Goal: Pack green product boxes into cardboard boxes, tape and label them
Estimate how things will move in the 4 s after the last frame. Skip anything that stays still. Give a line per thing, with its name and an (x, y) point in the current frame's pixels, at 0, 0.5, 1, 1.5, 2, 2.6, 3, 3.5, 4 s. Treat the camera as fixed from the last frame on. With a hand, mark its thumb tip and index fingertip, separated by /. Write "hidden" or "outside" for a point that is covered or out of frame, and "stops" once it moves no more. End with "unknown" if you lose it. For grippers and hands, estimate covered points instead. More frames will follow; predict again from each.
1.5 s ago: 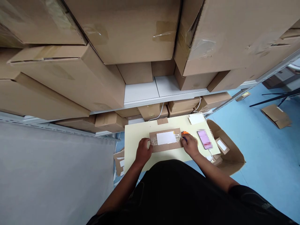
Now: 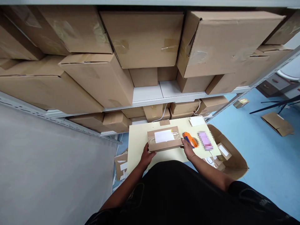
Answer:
taped brown cardboard parcel with white label: (165, 139) (161, 135) (174, 132) (211, 138) (232, 150) (231, 154) (227, 155) stops
left hand: (156, 151)/(151, 142) (149, 151)/(142, 140) (167, 151)/(159, 137) (218, 154)/(211, 138) (246, 148)/(244, 136) (247, 148)/(246, 137) (244, 148)/(242, 140) (244, 148)/(242, 139) (237, 147)/(231, 138)
right hand: (183, 139)/(178, 139) (181, 138)/(176, 137) (205, 143)/(196, 139) (263, 160)/(247, 153) (293, 180)/(274, 172) (294, 182)/(279, 176) (289, 181)/(274, 177) (289, 177)/(272, 174) (278, 161)/(265, 159)

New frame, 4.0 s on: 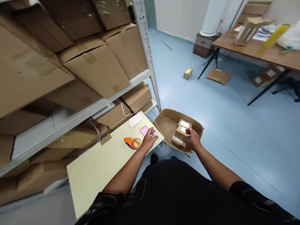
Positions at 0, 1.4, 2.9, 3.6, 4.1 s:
left hand: (157, 136)/(154, 127) outside outside outside outside
right hand: (190, 128)/(186, 130) (97, 216)/(104, 211) outside outside outside

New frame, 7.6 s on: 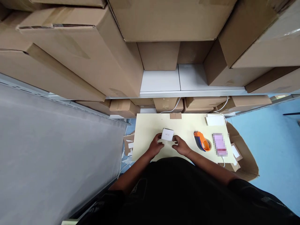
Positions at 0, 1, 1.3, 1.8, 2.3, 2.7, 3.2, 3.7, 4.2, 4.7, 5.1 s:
pale green product box: (167, 136) (173, 142) (175, 140) (175, 140) (170, 138) (165, 143) (169, 143) (169, 144) (167, 143) (172, 142) (176, 142)
left hand: (164, 145)/(163, 135) (165, 140)/(167, 135) (165, 140)/(168, 133) (166, 140)/(168, 131) (159, 147)/(162, 142) (170, 143)/(165, 129) (167, 139)/(170, 128) (166, 137)/(168, 129) (162, 140)/(167, 136) (171, 141)/(169, 134) (172, 140)/(170, 134)
right hand: (173, 146)/(172, 140) (170, 140)/(171, 126) (171, 140)/(171, 126) (171, 140)/(171, 126) (170, 138)/(174, 127) (171, 143)/(173, 131) (173, 139)/(176, 137) (170, 140)/(173, 130) (174, 137)/(172, 130) (178, 138)/(174, 129) (174, 142)/(174, 127)

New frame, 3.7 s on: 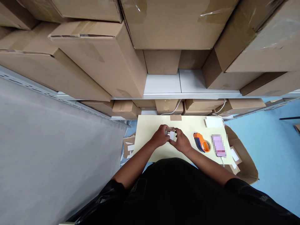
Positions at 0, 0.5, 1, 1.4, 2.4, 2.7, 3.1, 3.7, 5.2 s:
pale green product box: (172, 136) (171, 135) (175, 135) (178, 136) (173, 146) (173, 146) (173, 146) hidden hidden
light blue tumbler with tag: hidden (172, 136) (172, 135) (174, 135) (167, 133) (173, 129) (174, 123) (169, 126) (169, 131)
left hand: (167, 137)/(169, 129) (163, 140)/(168, 136) (171, 141)/(170, 134) (172, 140)/(171, 134) (162, 119)/(163, 113) (164, 115)/(164, 110) (174, 131)/(168, 123) (165, 132)/(165, 122) (166, 130)/(165, 125)
right hand: (171, 139)/(173, 130) (175, 137)/(173, 130) (178, 138)/(174, 129) (174, 142)/(175, 128) (177, 138)/(176, 127) (177, 132)/(173, 127) (179, 125)/(179, 123) (177, 124)/(172, 122) (177, 130)/(173, 128)

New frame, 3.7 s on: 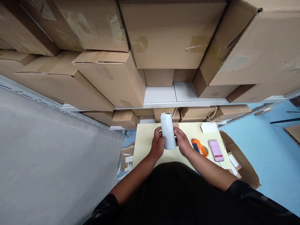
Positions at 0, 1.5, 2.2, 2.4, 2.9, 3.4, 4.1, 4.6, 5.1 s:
light blue tumbler with tag: (168, 131) (168, 136) (168, 139) (168, 138) (168, 139) (168, 139) (168, 137) stops
left hand: (164, 137)/(163, 128) (165, 135)/(164, 131) (164, 137)/(163, 136) (169, 140)/(164, 135) (167, 139)/(164, 136) (167, 138)/(164, 135) (166, 137)/(164, 134) (164, 136)/(164, 134) (164, 135)/(162, 130)
right hand: (175, 129)/(170, 128) (175, 135)/(172, 133) (175, 135)/(172, 133) (174, 137)/(171, 134) (173, 136)/(170, 135) (173, 136)/(170, 136) (175, 134)/(172, 133) stops

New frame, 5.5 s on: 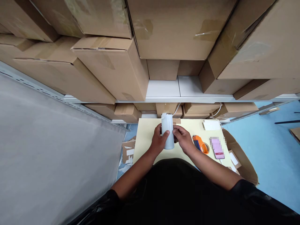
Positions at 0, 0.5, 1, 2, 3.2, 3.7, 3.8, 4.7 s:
light blue tumbler with tag: (168, 131) (167, 131) (167, 130) (170, 132) (178, 132) (175, 137) stops
left hand: (168, 130)/(165, 125) (166, 129)/(164, 124) (165, 128)/(164, 124) (169, 128)/(165, 126) (170, 142)/(167, 132) (165, 140)/(166, 138) (165, 140)/(166, 138) (167, 140)/(167, 138)
right hand: (174, 130)/(172, 128) (174, 129)/(170, 127) (174, 128)/(172, 126) (173, 128)/(173, 128) (176, 137)/(180, 129) (173, 142)/(174, 131) (173, 143)/(173, 132) (180, 146)/(179, 138)

